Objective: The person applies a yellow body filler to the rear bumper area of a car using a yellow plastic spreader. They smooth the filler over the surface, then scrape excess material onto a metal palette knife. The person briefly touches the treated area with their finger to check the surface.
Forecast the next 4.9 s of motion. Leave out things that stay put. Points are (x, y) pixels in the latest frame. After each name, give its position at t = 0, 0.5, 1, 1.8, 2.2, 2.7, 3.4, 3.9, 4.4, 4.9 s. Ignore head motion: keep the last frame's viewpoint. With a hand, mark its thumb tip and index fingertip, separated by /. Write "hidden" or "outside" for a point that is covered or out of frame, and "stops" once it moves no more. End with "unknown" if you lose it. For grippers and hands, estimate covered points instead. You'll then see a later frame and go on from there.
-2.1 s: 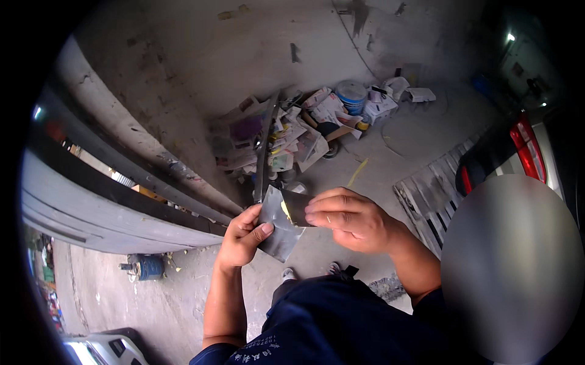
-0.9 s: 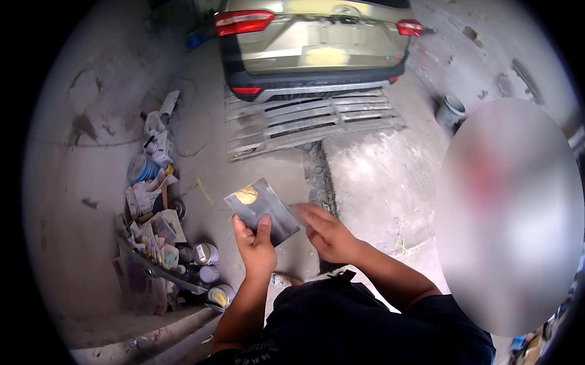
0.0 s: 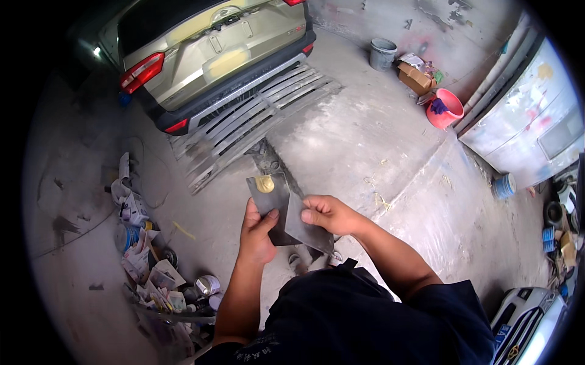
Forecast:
metal putty scraper: (271, 208) (241, 187) (256, 198) (252, 217) (258, 222) (251, 186) (256, 172) (273, 168) (295, 157) (296, 161)
metal putty scraper: (307, 225) (294, 217) (285, 190) (260, 205) (268, 203) (323, 178) (288, 223) (302, 205) (319, 193) (326, 197)
left hand: (278, 212)/(271, 190) (242, 196)/(231, 178) (258, 206)/(259, 187) (251, 216)/(255, 197) (257, 220)/(263, 203) (249, 191)/(250, 171) (257, 194)/(252, 167) (272, 193)/(275, 161) (304, 198)/(305, 160) (307, 199)/(302, 160)
right hand: (302, 216)/(303, 220) (300, 209)/(301, 207) (289, 187)/(294, 180) (292, 223)/(273, 213) (293, 220)/(276, 207) (329, 187)/(328, 168) (299, 209)/(293, 198) (318, 203)/(307, 187) (331, 187)/(320, 175) (338, 187)/(327, 176)

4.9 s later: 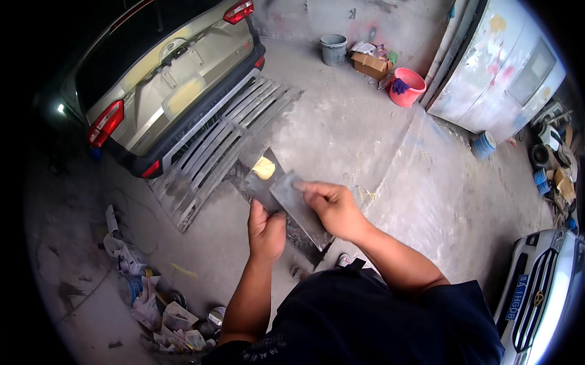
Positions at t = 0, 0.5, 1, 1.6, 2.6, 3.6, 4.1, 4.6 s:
metal putty scraper: (263, 181) (247, 182) (260, 205) (280, 224) (409, 196) (452, 335) outside outside
metal putty scraper: (301, 208) (302, 210) (297, 193) (305, 204) (417, 233) (432, 349) outside outside
left hand: (283, 215)/(268, 178) (261, 216)/(249, 175) (265, 221)/(268, 195) (279, 220)/(284, 204) (409, 200)/(414, 190) (438, 340)/(452, 337) outside outside
right hand: (310, 195)/(296, 187) (314, 201)/(297, 190) (308, 179)/(303, 163) (331, 223)/(318, 214) (422, 219)/(416, 222) (434, 353)/(440, 350) outside outside

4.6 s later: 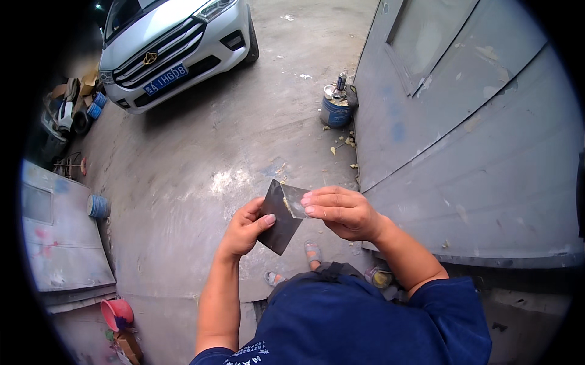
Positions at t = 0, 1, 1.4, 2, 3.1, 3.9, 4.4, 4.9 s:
metal putty scraper: (276, 220) (274, 213) (279, 214) (261, 237) (238, 216) (217, 217) (210, 220) (195, 221)
metal putty scraper: (295, 201) (370, 201) (318, 213) (291, 204) (268, 260) (254, 272) (250, 261) (230, 245)
left hand: (274, 218)/(278, 199) (266, 212)/(264, 200) (267, 205)/(291, 196) (253, 223)/(275, 228) (219, 215)/(249, 202) (196, 218)/(229, 216) (189, 226)/(220, 218) (184, 233)/(209, 227)
right hand: (322, 212)/(311, 210) (373, 199)/(376, 192) (319, 200)/(321, 198) (285, 207)/(291, 193) (281, 252)/(256, 245) (262, 254)/(237, 245) (255, 244)/(232, 236) (237, 240)/(215, 230)

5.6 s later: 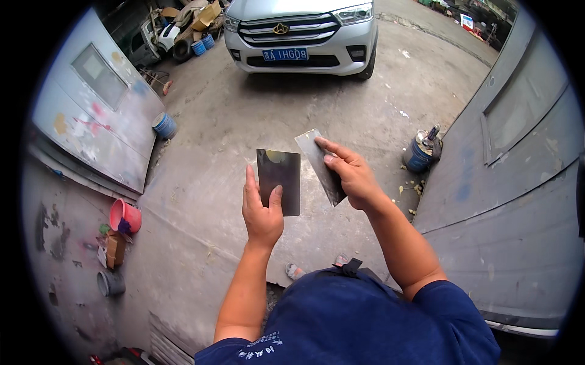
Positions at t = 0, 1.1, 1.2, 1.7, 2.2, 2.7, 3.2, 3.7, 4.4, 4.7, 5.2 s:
metal putty scraper: (279, 182) (227, 204) (232, 201) (272, 169) (354, 146) (395, 162) (395, 165) (370, 158) (346, 157) (344, 150) (352, 153)
metal putty scraper: (322, 165) (266, 180) (254, 185) (296, 180) (375, 161) (411, 177) (431, 181) (407, 175) (366, 171) (385, 176) (393, 176)
left hand: (276, 188)/(256, 167) (218, 203)/(217, 186) (225, 197)/(223, 187) (272, 172)/(268, 160) (349, 148)/(345, 136) (395, 157)/(394, 149) (392, 162)/(394, 154) (369, 156)/(365, 145) (350, 159)/(344, 148) (345, 151)/(341, 138) (356, 154)/(352, 141)
right hand: (326, 167)/(315, 151) (281, 187)/(272, 167) (270, 196)/(255, 182) (311, 202)/(300, 191) (386, 183)/(382, 170) (418, 169)/(415, 177) (434, 172)/(440, 178) (411, 177)/(413, 164) (378, 189)/(371, 175) (390, 179)/(386, 172) (393, 166)/(391, 176)

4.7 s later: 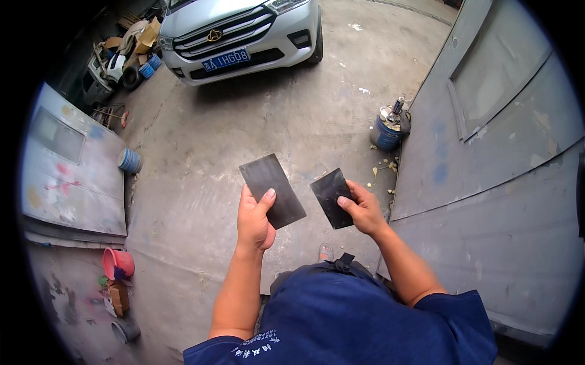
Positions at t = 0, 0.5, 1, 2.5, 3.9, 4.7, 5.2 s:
metal putty scraper: (272, 191) (282, 192) (283, 195) (150, 276) (117, 343) outside outside
metal putty scraper: (333, 198) (342, 197) (340, 199) (168, 296) (124, 330) (125, 364) outside
left hand: (272, 193)/(267, 176) (286, 194)/(280, 176) (281, 195)/(277, 177) (159, 289)/(150, 276) (118, 345)/(117, 346) outside outside
right hand: (339, 202)/(335, 192) (340, 187)/(341, 196) (340, 191)/(349, 191) (157, 283)/(153, 278) (121, 328)/(121, 329) (123, 363)/outside outside

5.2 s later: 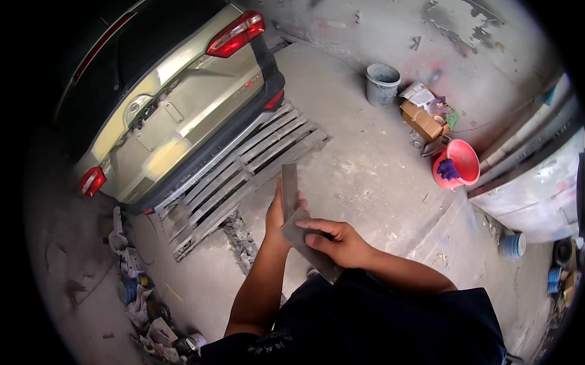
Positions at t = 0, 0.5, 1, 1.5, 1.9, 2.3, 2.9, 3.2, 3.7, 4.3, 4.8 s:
metal putty scraper: (290, 190) (292, 194) (270, 205) (254, 220) (237, 220) (244, 211) (258, 204) (272, 200) (276, 197) (273, 184) (277, 182)
metal putty scraper: (310, 245) (329, 172) (297, 190) (284, 167) (267, 169) (245, 191) (312, 213) (318, 184) (329, 172) (298, 188) (298, 187)
left hand: (279, 185)/(297, 184) (281, 187)/(268, 171) (257, 211)/(268, 188) (239, 220)/(258, 204) (228, 221)/(237, 206) (245, 209)/(236, 202) (255, 203)/(254, 193) (266, 198)/(261, 188) (276, 196)/(269, 187) (275, 187)/(270, 182) (278, 186)/(273, 187)
right hand: (311, 230)/(300, 214) (325, 159)/(312, 149) (297, 186)/(282, 175) (280, 162)/(266, 148) (264, 166)/(249, 144) (279, 207)/(265, 202) (304, 207)/(302, 202) (313, 179)/(318, 184) (329, 167)/(328, 157) (308, 197)/(296, 181) (308, 197)/(295, 179)

